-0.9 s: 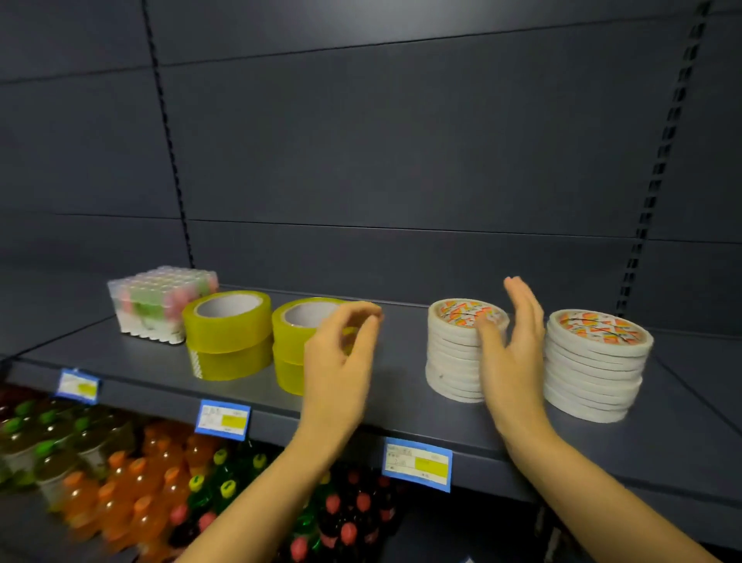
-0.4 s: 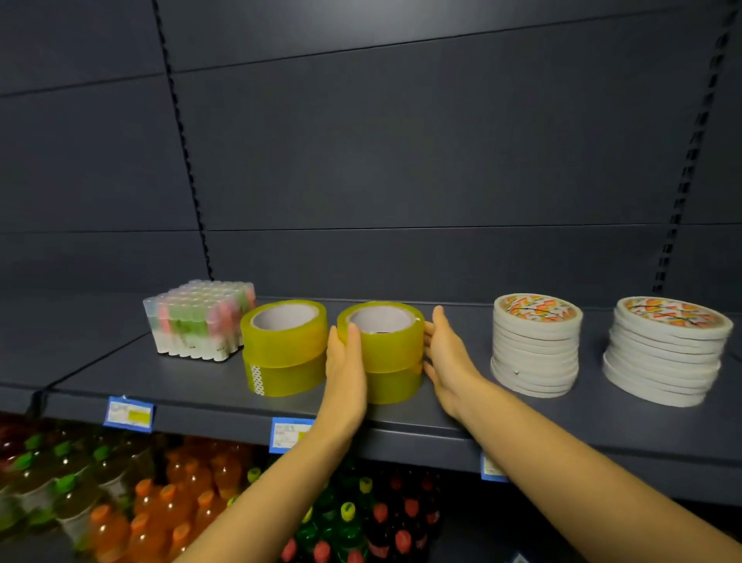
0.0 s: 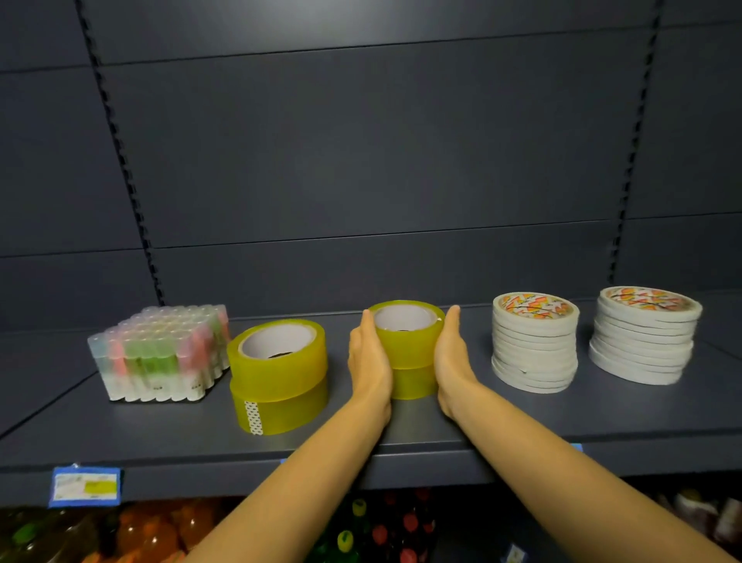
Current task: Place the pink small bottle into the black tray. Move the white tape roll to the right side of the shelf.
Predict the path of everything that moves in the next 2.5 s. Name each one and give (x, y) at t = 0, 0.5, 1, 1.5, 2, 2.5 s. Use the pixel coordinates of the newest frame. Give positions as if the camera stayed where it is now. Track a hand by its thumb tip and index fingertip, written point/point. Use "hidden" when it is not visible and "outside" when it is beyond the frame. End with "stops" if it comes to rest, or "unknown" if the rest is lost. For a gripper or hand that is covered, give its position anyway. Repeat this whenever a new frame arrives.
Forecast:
stack of two yellow tape rolls: (278, 376) (278, 376) (290, 373) (300, 355) (284, 357) (284, 357)
left hand: (366, 310)/(378, 317) (363, 307)/(371, 297) (230, 336)/(262, 333) (256, 315)/(288, 318) (168, 327)/(184, 318) (90, 316)/(146, 325)
right hand: (452, 305)/(426, 324) (443, 291)/(443, 269) (328, 322)/(313, 331) (341, 307)/(310, 323) (274, 321)/(277, 283) (197, 324)/(192, 335)

